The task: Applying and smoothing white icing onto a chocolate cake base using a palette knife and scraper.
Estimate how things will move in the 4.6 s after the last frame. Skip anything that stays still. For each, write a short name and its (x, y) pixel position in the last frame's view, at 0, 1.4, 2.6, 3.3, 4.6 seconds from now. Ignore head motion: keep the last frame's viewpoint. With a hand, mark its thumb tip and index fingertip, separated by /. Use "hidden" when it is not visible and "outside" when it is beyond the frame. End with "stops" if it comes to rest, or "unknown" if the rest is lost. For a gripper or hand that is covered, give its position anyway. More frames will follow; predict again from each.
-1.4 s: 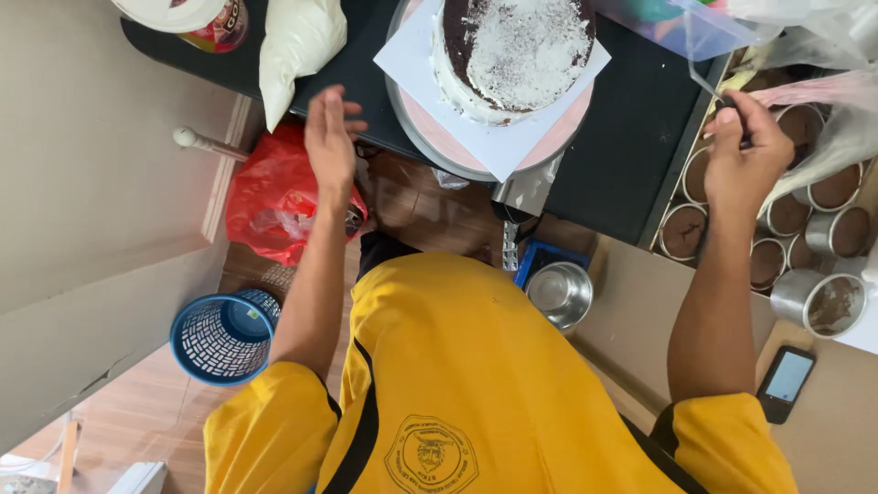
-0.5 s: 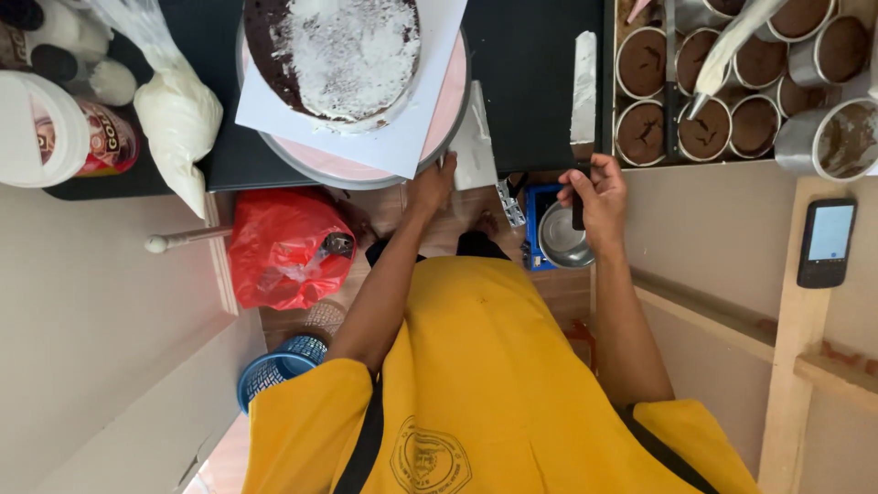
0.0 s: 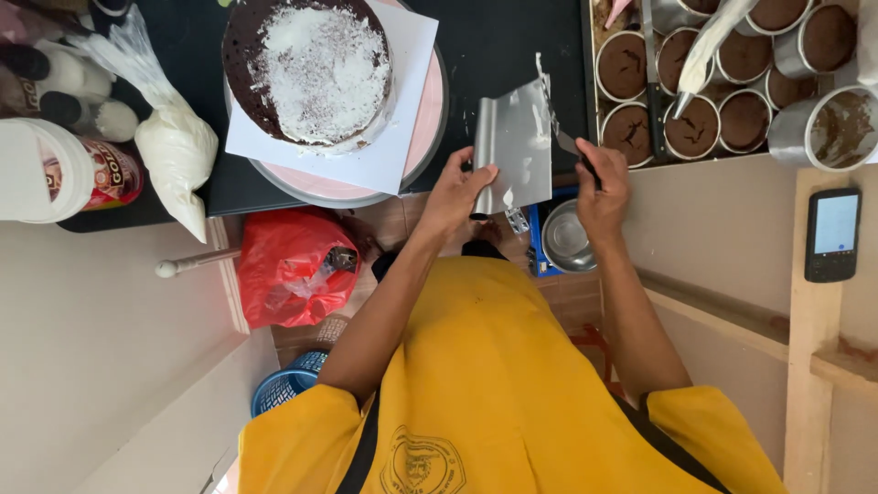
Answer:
black-handled palette knife: (560, 132) hidden hidden (450, 154) (450, 154)
metal cake scraper: (514, 148) (445, 173) (458, 65) (433, 101) (436, 113)
left hand: (494, 169)/(482, 154) (418, 219)/(416, 192) (270, 201)/(278, 190) (317, 216)/(329, 204) (309, 200)/(321, 195)
right hand: (582, 165)/(580, 141) (504, 137)/(503, 118) (452, 122)/(467, 80) (428, 156)/(440, 133) (430, 168)/(442, 147)

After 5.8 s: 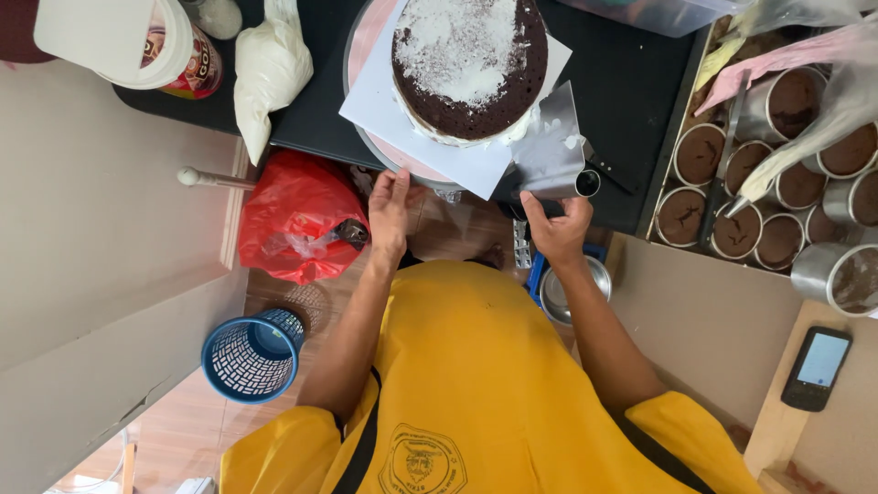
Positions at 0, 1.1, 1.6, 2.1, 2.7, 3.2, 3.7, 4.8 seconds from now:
left hand: (402, 172)/(407, 181) (401, 175)/(415, 174) (419, 178)/(424, 191) (433, 196)/(447, 202) (396, 171)/(415, 171) (423, 184)/(433, 190) (404, 177)/(414, 177) (400, 177)/(417, 174)

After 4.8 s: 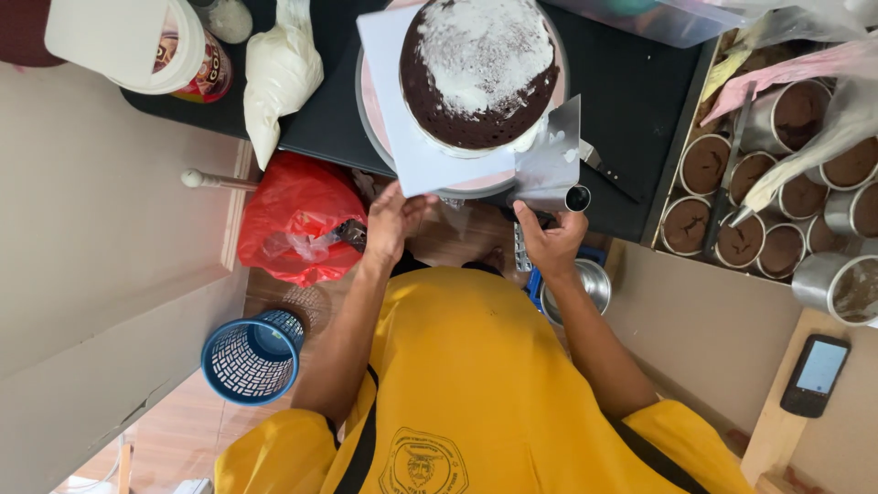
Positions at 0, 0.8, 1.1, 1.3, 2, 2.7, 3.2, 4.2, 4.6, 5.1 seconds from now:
left hand: (403, 182)/(420, 178) (406, 184)/(419, 183) (430, 200)/(433, 196) (401, 177)/(413, 175) (426, 190)/(434, 197) (404, 183)/(419, 182) (411, 181)/(423, 184) (396, 176)/(412, 170) (407, 179)/(413, 182) (418, 189)/(432, 197)

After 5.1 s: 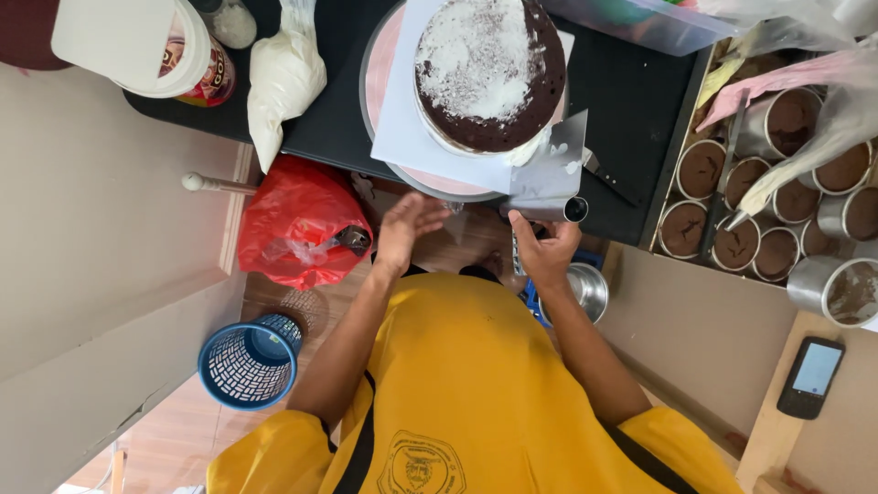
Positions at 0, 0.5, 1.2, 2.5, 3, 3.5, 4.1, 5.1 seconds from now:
left hand: (419, 194)/(432, 202) (393, 179)/(409, 176) (422, 198)/(434, 199) (411, 181)/(421, 188) (426, 193)/(440, 196) (419, 192)/(443, 198) (441, 200)/(450, 206) (419, 183)/(431, 194)

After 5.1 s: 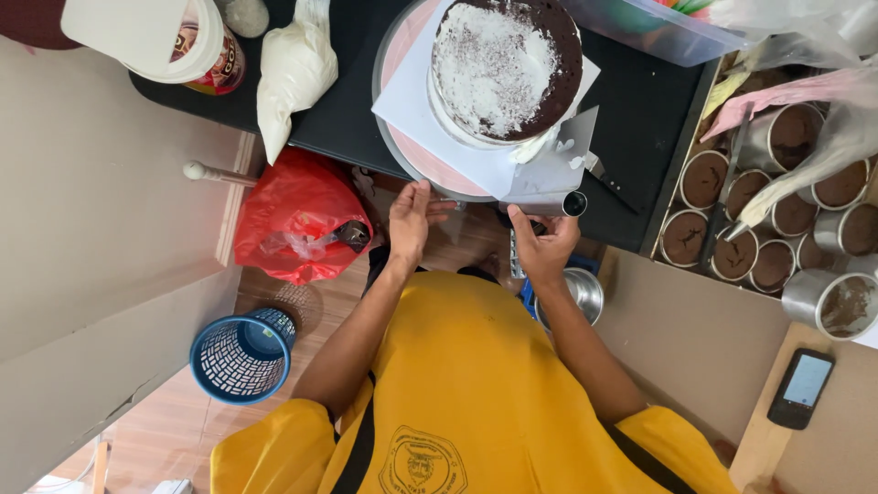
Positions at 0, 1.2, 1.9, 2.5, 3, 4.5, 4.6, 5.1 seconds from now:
metal cake scraper: (551, 169) (545, 166) (545, 165) (551, 164) (548, 170) (649, 196) (638, 194) (590, 166)
iced chocolate cake on white board: (503, 71) (500, 71) (495, 73) (496, 78) (496, 77) (485, 79) stops
left hand: (423, 181)/(434, 193) (422, 183)/(441, 188) (421, 186)/(432, 180) (445, 197)/(455, 201) (428, 183)/(441, 190) (435, 236)/(449, 234) (414, 220)/(425, 212) (391, 159)/(406, 159)
right hand: (513, 209)/(538, 192) (507, 207)/(530, 192) (510, 204)/(531, 192) (513, 205)/(535, 190) (511, 212)/(535, 196) (629, 233)/(646, 210) (617, 228)/(638, 209) (561, 206)/(595, 186)

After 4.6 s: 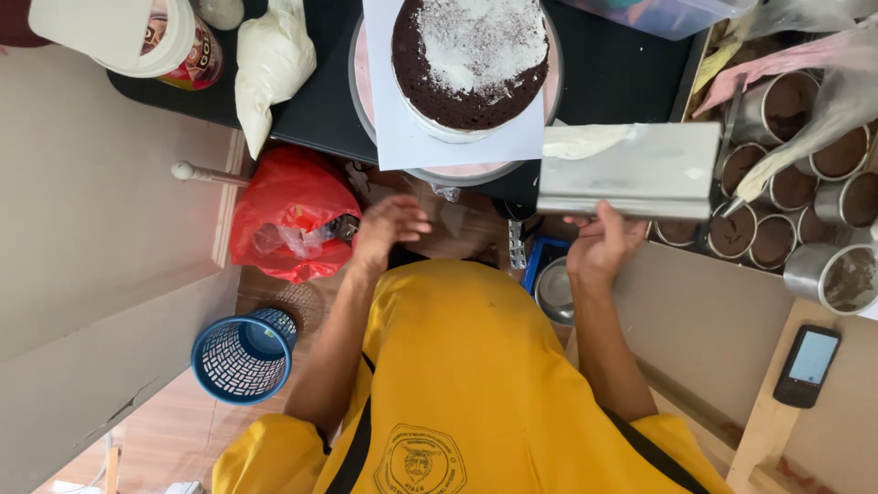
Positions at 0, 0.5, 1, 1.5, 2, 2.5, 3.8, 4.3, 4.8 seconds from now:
black-handled palette knife: (579, 142) (579, 142) (579, 142) (579, 142) (579, 142) (579, 142) (596, 147) (514, 176) (634, 47)
metal cake scraper: (628, 170) (579, 145) (565, 148) (566, 151) (558, 159) (541, 214) (401, 180) (419, 190) (391, 198)
left hand: (404, 209)/(415, 201) (376, 148)/(392, 147) (385, 156)/(399, 155) (396, 164)/(411, 165) (414, 175)/(430, 180) (479, 260)/(472, 218) (345, 151)/(351, 137) (381, 153)/(385, 137) (340, 168)/(356, 160)
right hand: (608, 207)/(629, 186) (552, 187)/(585, 165) (539, 190)/(572, 167) (538, 194)/(573, 170) (532, 200)/(563, 176) (525, 260)/(546, 220) (616, 188)/(621, 166) (563, 193)/(564, 167) (643, 143)/(629, 112)

